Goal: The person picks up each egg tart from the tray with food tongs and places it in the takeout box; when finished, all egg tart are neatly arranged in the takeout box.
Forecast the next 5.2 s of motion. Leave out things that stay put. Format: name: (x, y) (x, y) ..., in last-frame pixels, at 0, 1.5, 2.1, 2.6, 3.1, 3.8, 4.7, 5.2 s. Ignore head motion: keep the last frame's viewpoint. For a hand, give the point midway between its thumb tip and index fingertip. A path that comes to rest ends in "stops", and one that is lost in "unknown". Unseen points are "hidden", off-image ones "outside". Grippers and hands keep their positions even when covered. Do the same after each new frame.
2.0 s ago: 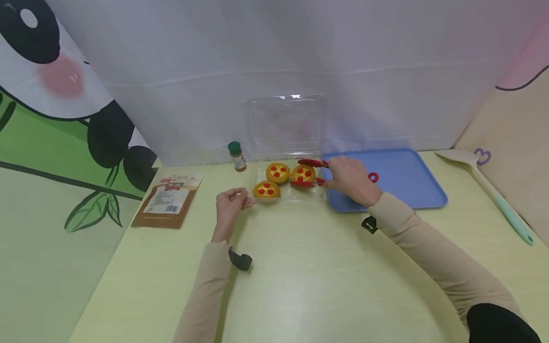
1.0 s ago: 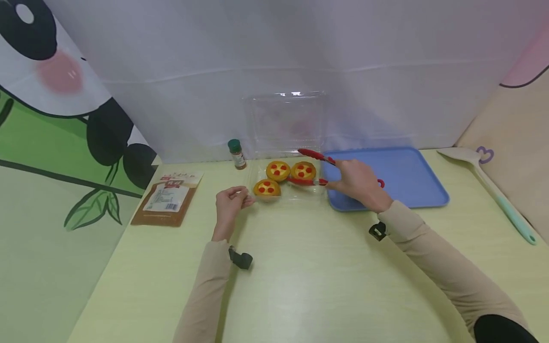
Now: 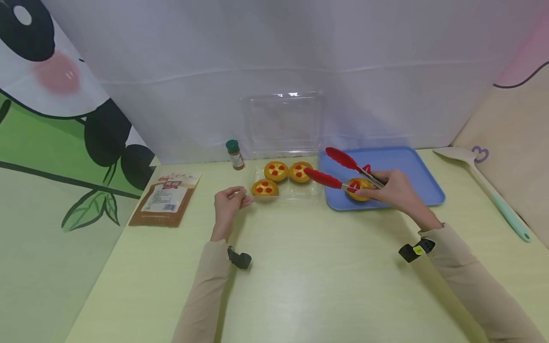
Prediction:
red food tongs: (356, 181) (393, 200) (393, 200) (389, 197) (373, 193) (343, 189) (325, 186) (321, 183)
egg tart with yellow topping: (359, 190) (359, 190) (360, 189) (352, 185) (337, 178) (306, 180) (294, 183) (293, 182)
right hand: (352, 185) (389, 205) (388, 207) (384, 205) (370, 198) (338, 194) (321, 195) (320, 194)

